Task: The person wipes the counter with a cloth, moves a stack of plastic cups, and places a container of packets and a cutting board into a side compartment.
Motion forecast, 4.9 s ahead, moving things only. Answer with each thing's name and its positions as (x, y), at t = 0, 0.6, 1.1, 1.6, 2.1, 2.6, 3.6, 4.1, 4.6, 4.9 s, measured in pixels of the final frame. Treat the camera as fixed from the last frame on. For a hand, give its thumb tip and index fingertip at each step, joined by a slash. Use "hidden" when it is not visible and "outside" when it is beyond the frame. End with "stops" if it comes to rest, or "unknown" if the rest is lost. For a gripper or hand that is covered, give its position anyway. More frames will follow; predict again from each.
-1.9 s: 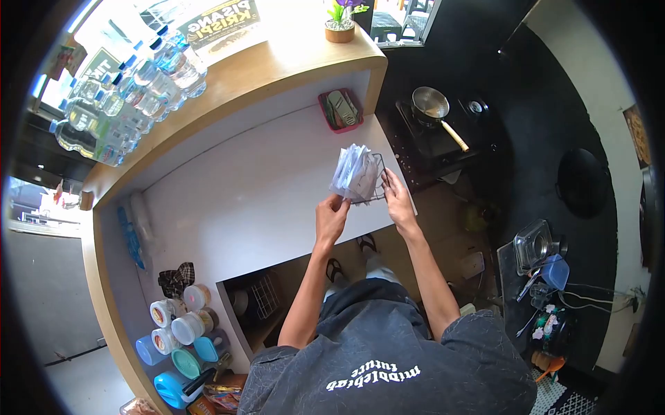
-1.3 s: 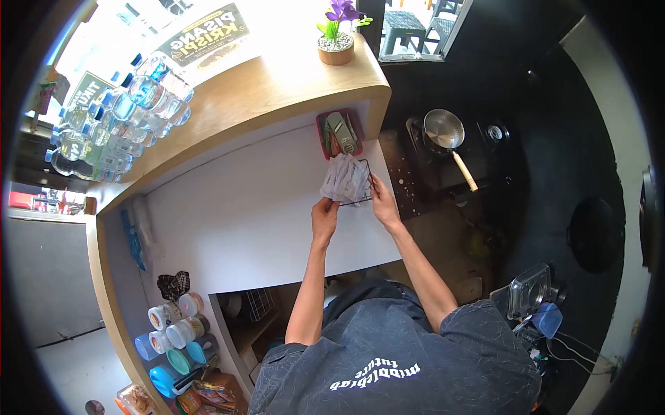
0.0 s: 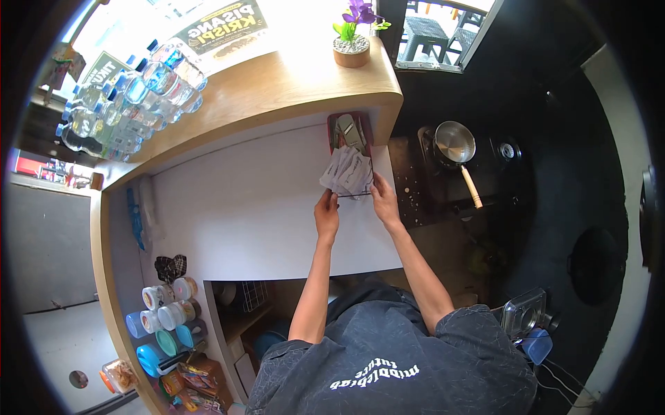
white cutting board with blue rim: hidden (240, 414) (240, 414) (240, 414) (240, 414) (240, 414) outside outside outside (262, 403)
left hand: (335, 194)/(333, 187) (300, 269)/(306, 260) (257, 389)/(255, 379) outside outside outside outside outside outside outside/(262, 405)
right hand: (371, 186)/(375, 172) (339, 232)/(334, 229) (260, 359)/(261, 357) (255, 404)/(259, 403) (240, 407)/(246, 407) (249, 405)/(248, 399) outside outside outside outside

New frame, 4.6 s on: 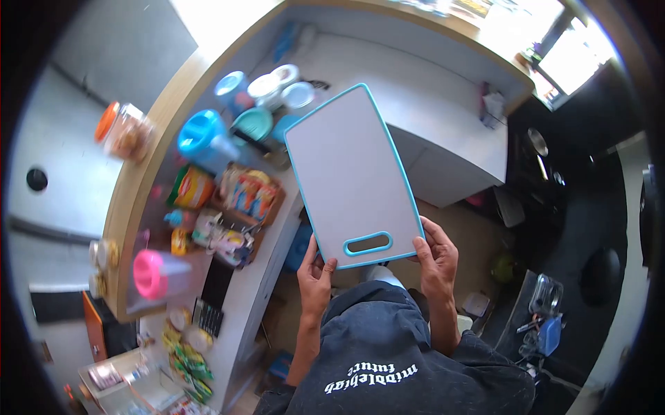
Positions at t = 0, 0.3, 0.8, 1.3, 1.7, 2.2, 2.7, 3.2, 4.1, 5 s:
white cutting board with blue rim: (351, 178) (464, 160) (522, 157) (530, 131) (528, 126) (523, 121) (520, 117) (518, 116) (524, 99) (523, 98)
red plastic tray with banknotes: (484, 100) (484, 100) (484, 100) (484, 100) (484, 100) (484, 100) (484, 100) (484, 100) (491, 94) (500, 89)
left hand: (336, 257)/(318, 234) (431, 224)/(422, 194) (487, 202)/(495, 182) (506, 176)/(511, 156) (510, 167)/(512, 150) (510, 160)/(510, 142) (505, 150)/(503, 136) (506, 150)/(502, 137) (485, 86)/(482, 91) (492, 86)/(491, 94)
right hand: (416, 237)/(415, 217) (490, 215)/(491, 203) (526, 197)/(529, 193) (534, 154)/(537, 153) (533, 144)/(536, 139) (529, 139)/(531, 136) (522, 135)/(525, 131) (521, 134)/(525, 130) (521, 118)/(525, 115) (520, 114)/(524, 112)

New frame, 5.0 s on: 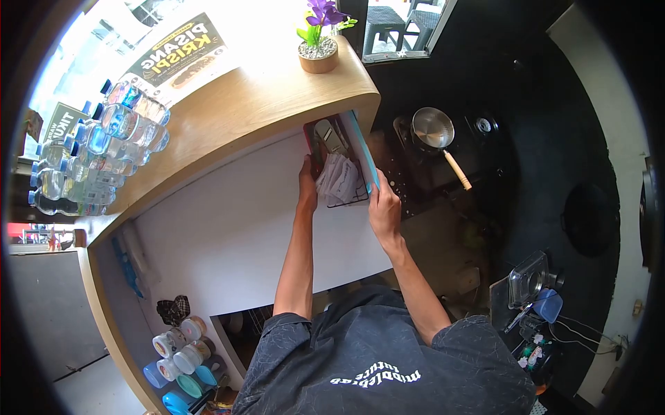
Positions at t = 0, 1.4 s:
left hand: (308, 155)/(319, 152) (303, 208)/(319, 198)

